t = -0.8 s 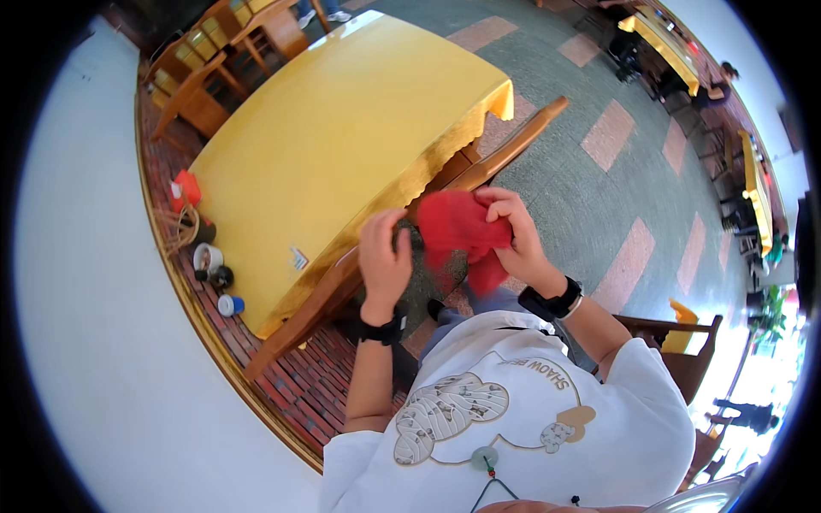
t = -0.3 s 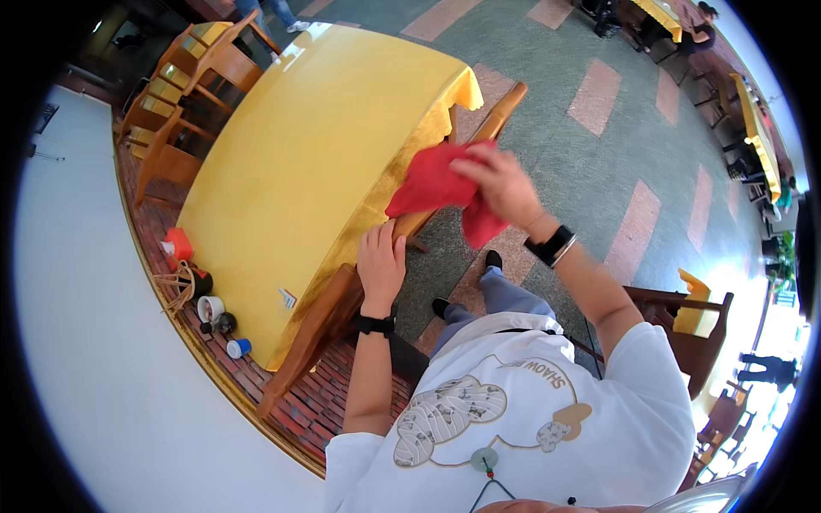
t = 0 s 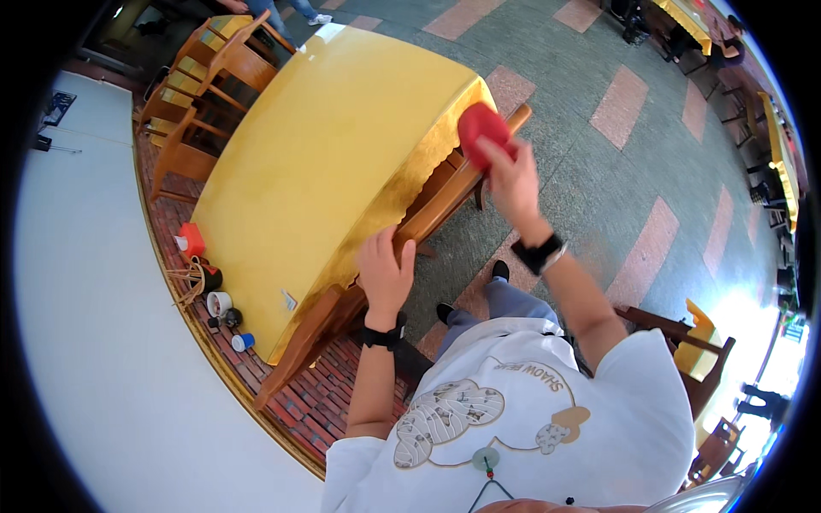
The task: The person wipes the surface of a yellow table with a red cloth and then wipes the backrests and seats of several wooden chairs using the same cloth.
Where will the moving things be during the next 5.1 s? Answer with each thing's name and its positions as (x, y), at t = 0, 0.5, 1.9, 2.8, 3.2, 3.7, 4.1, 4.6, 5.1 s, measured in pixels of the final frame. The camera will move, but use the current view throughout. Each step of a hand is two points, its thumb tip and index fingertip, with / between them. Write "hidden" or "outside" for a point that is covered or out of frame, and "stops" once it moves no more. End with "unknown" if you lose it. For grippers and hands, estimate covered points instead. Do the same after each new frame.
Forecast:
red cloth: (484, 133) (504, 126) (446, 213) (439, 221) (453, 207) (505, 144) (514, 143) (517, 149) (513, 157)
left hand: (410, 240)/(395, 227) (438, 217)/(429, 205) (426, 212)/(419, 199) (435, 219)/(417, 177) (439, 219)/(413, 182) (444, 217)/(423, 184) (442, 214)/(424, 175) stops
right hand: (492, 171)/(478, 148) (520, 140)/(510, 118) (435, 235)/(443, 222) (432, 225)/(440, 221) (451, 214)/(452, 205) (497, 168)/(511, 155) (506, 152)/(512, 147) (506, 153)/(515, 155) (507, 155)/(513, 156)

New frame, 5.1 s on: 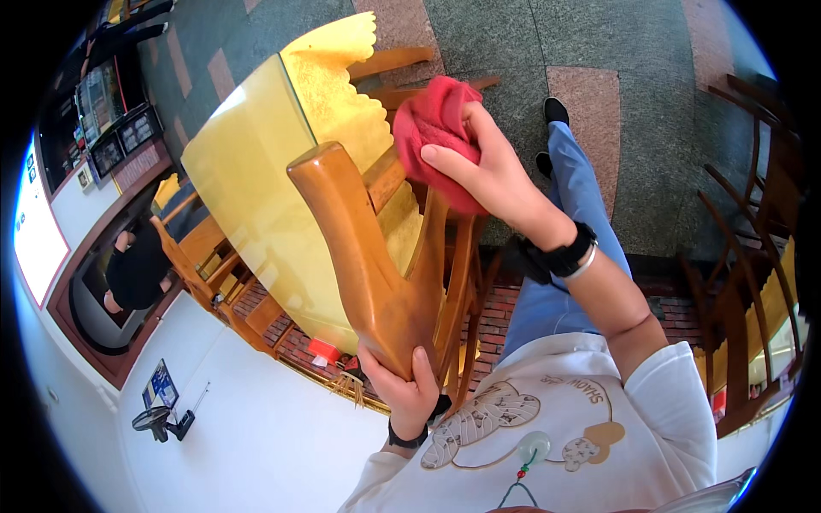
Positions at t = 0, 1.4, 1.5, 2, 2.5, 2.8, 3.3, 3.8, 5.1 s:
red cloth: (436, 135) (427, 122) (424, 125) (377, 120) (457, 315) (550, 344) (741, 373) (777, 352) hidden
left hand: (419, 351)/(363, 331) (418, 350)/(361, 331) (418, 345)/(361, 327) (419, 336)/(365, 314) (425, 312)/(375, 290) (389, 307)/(335, 293) (691, 334)/(696, 294) (790, 345)/(790, 333) unknown
right hand: (422, 158)/(436, 123) (416, 154)/(439, 119) (414, 165)/(436, 126) (377, 169)/(378, 109) (457, 350)/(439, 325) (569, 327)/(550, 300) (730, 395)/(744, 355) (771, 369)/(780, 348) unknown

